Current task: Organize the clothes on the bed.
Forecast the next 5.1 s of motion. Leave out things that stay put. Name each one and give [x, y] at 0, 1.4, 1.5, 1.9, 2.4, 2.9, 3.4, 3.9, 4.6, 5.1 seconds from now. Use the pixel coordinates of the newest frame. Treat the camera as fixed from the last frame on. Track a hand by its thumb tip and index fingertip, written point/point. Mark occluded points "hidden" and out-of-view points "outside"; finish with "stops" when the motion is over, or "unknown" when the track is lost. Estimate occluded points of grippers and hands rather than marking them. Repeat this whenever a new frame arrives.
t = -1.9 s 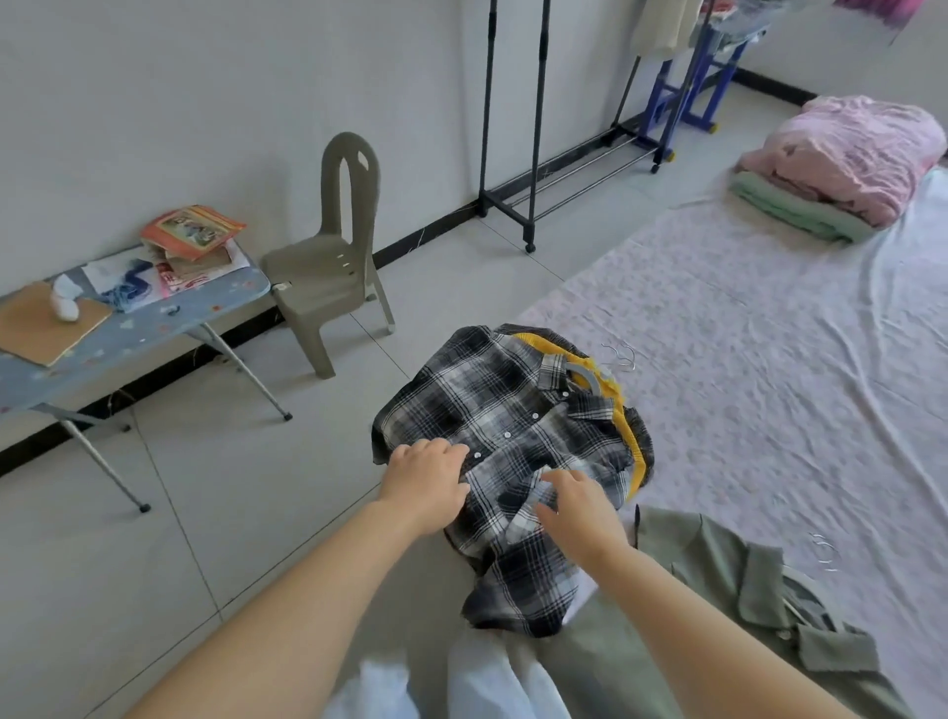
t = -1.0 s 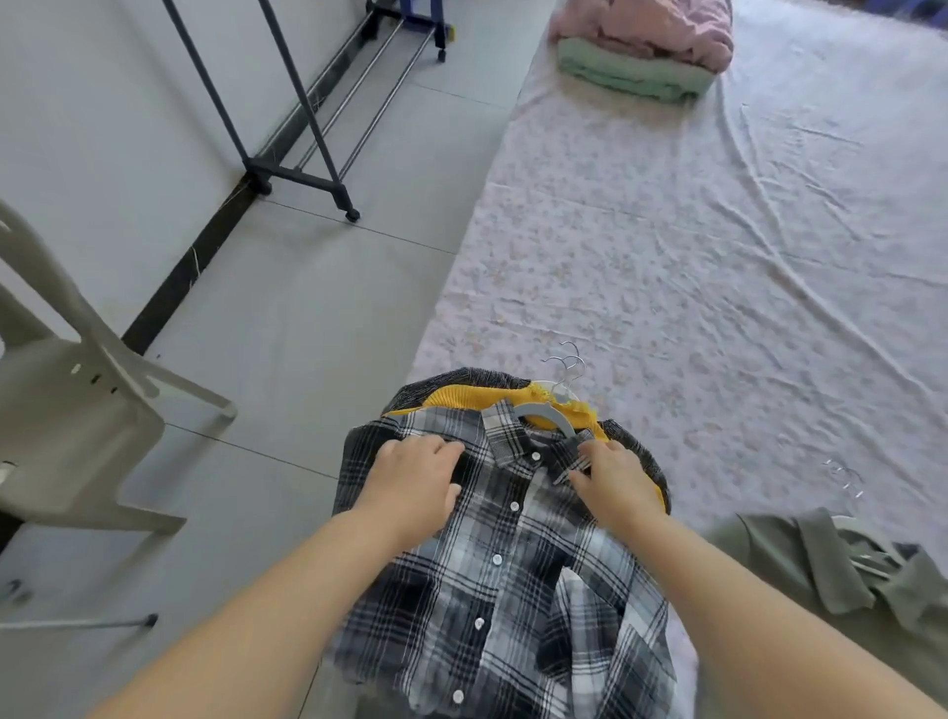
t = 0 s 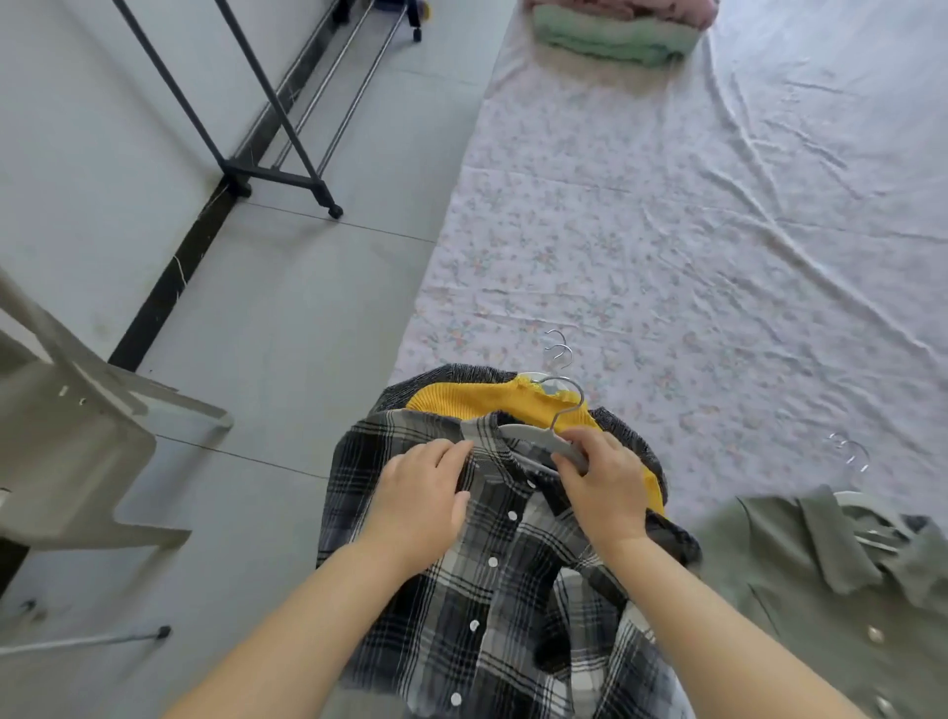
black and white plaid shirt on hanger: [492, 586] outside outside hidden hidden outside outside outside outside outside

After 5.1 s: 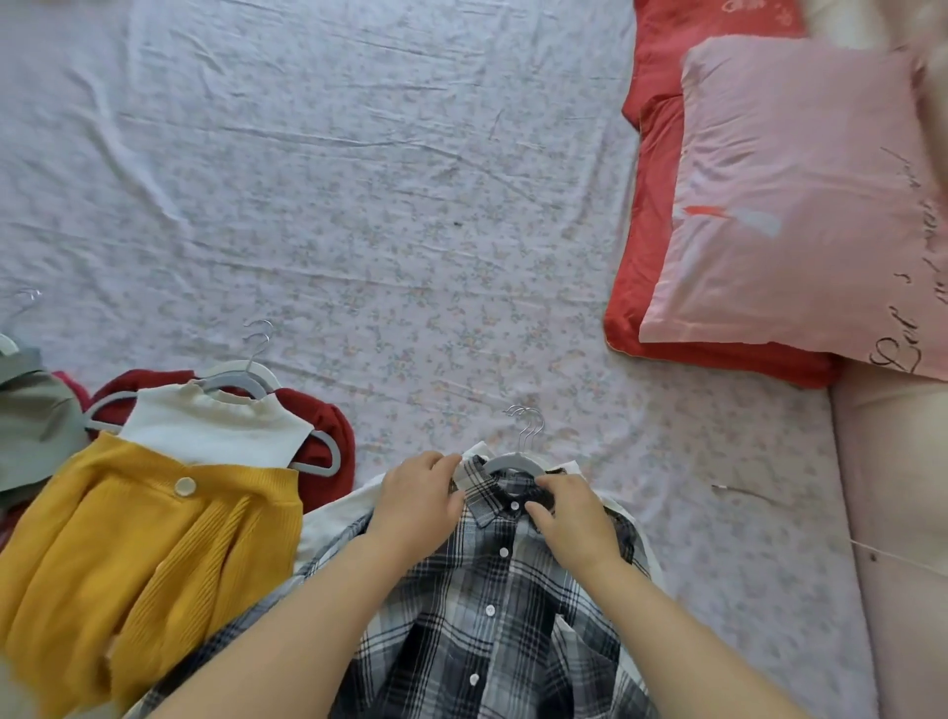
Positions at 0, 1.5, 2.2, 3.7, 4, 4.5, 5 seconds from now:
yellow ribbed sweater on hanger: [5, 300] [5, 300] [5, 300] [5, 300] outside outside outside
left hand: [462, 480]/[459, 445] outside outside outside outside outside outside
right hand: [527, 494]/[535, 470] outside outside outside outside outside outside

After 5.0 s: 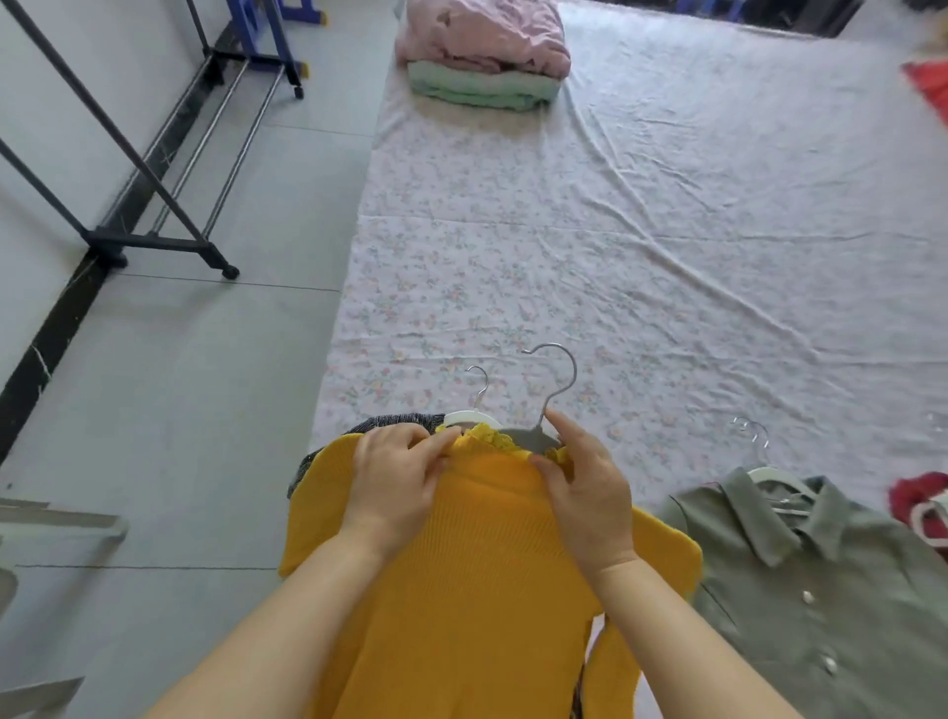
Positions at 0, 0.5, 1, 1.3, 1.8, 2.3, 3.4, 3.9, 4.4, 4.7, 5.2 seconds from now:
yellow ribbed sweater on hanger: [489, 593] outside hidden hidden hidden outside outside outside outside stops
left hand: [440, 461]/[453, 432] outside/[835, 673] unknown
right hand: [535, 454]/[544, 408] outside unknown

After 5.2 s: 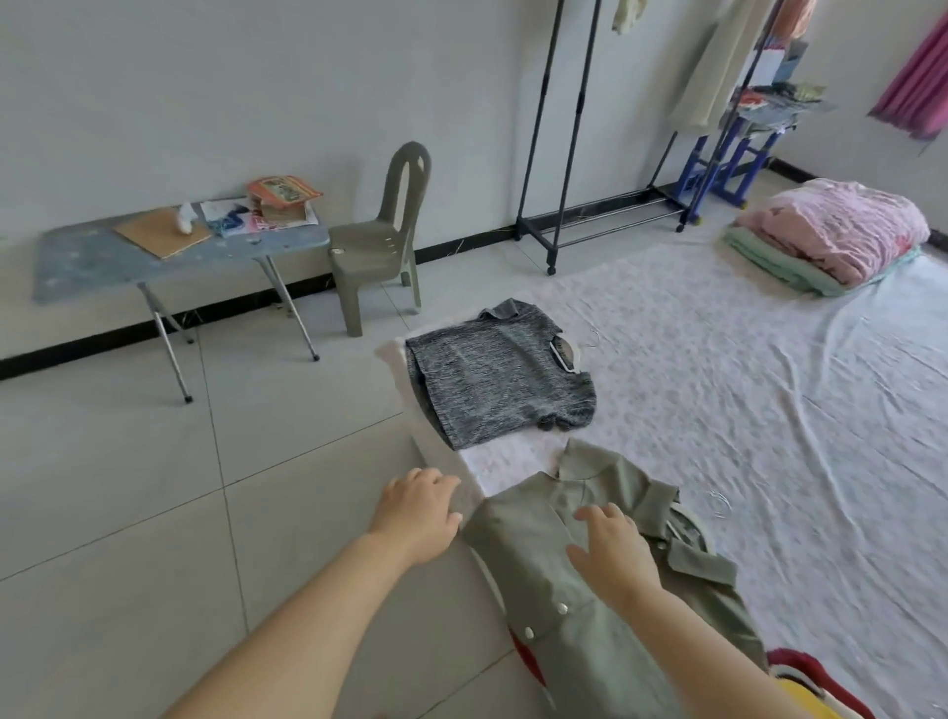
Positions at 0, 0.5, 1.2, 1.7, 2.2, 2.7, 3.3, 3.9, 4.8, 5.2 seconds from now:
olive green shirt bunched with red garment on hangers: [592, 593] [592, 593] [592, 593] [592, 593] [592, 593] [615, 584] [615, 578] [593, 530] [384, 304] [449, 303]
left hand: [461, 503]/[458, 468] [417, 385]/[422, 364] [494, 300]/[505, 294] [535, 326]/[552, 323] [612, 406]/[629, 401] [647, 477]/[660, 465] [646, 478]/[658, 471] [608, 421]/[625, 419] [397, 217]/[417, 225] [458, 225]/[466, 238]
right hand: [570, 537]/[575, 503] [493, 417]/[504, 399] [536, 344]/[548, 340] [565, 384]/[584, 388] [656, 475]/[677, 480] [697, 518]/[713, 528] [699, 515]/[714, 524] [664, 457]/[686, 458] [451, 246]/[457, 241] [505, 254]/[514, 251]

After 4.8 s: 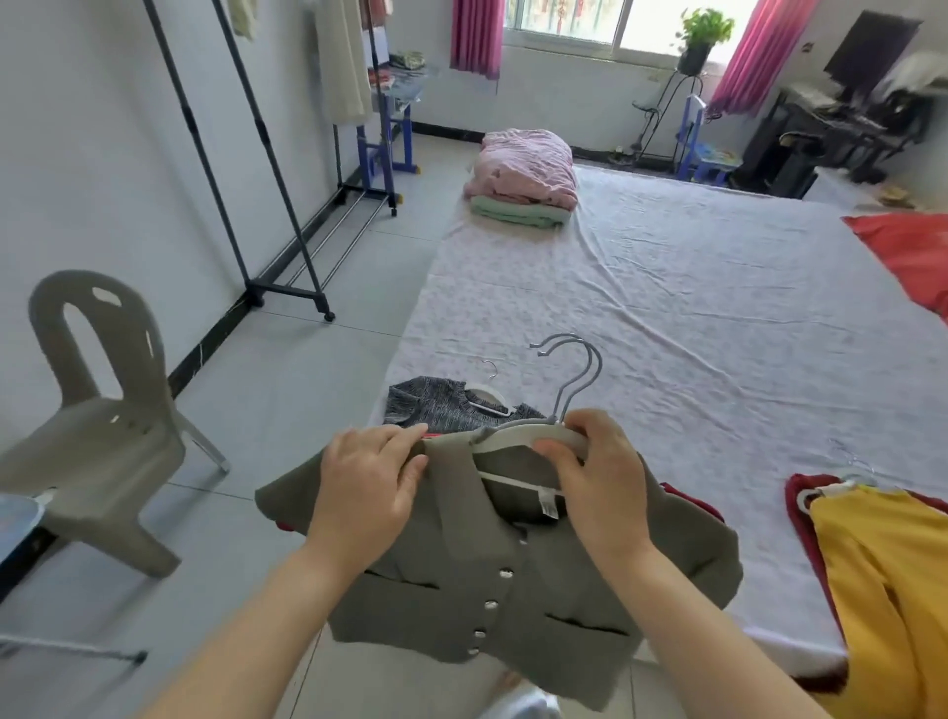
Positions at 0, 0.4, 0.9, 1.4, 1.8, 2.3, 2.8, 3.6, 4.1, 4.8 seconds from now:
olive green shirt bunched with red garment on hangers: [496, 578] [456, 466] [471, 441] [473, 464] [470, 446] [477, 429] [477, 429] [477, 429] hidden hidden
left hand: [418, 454]/[419, 433] [403, 378]/[400, 381] [439, 357]/[439, 350] [445, 398]/[441, 375] [440, 374]/[446, 357] [491, 352]/[494, 336] [671, 463]/[688, 433] outside outside outside
right hand: [536, 437]/[558, 429] [481, 372]/[494, 364] [492, 355]/[500, 352] [483, 390]/[496, 378] [491, 375]/[500, 366] [541, 375]/[559, 369] [724, 519]/[760, 514] outside outside outside

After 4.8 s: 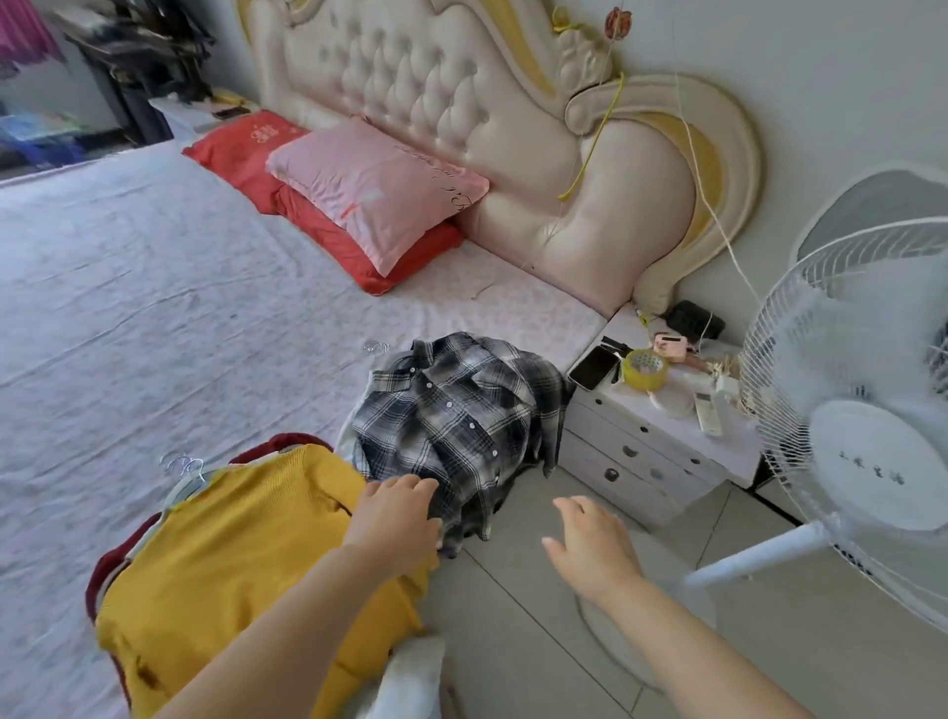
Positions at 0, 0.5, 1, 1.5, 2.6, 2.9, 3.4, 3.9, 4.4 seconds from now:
black and white plaid shirt on hanger: [462, 422] [462, 422] [462, 422] [443, 419] [460, 410] [466, 404] [482, 349] [457, 267] hidden
white lettered shirts on hangers: [353, 430] [353, 430] [353, 430] [353, 430] [416, 330] [446, 307] [409, 243] outside hidden
left hand: [439, 508]/[438, 469] [424, 374]/[417, 356] [375, 341]/[363, 331] [371, 371]/[358, 365] [378, 364]/[360, 353] [387, 355]/[374, 338] [389, 294]/[383, 275] [245, 98]/[220, 58] unknown
right hand: [541, 528]/[552, 493] [486, 372]/[492, 354] [419, 325]/[415, 318] [387, 351]/[390, 346] [407, 341]/[409, 321] [419, 330]/[426, 306] [434, 262]/[448, 228] outside unknown

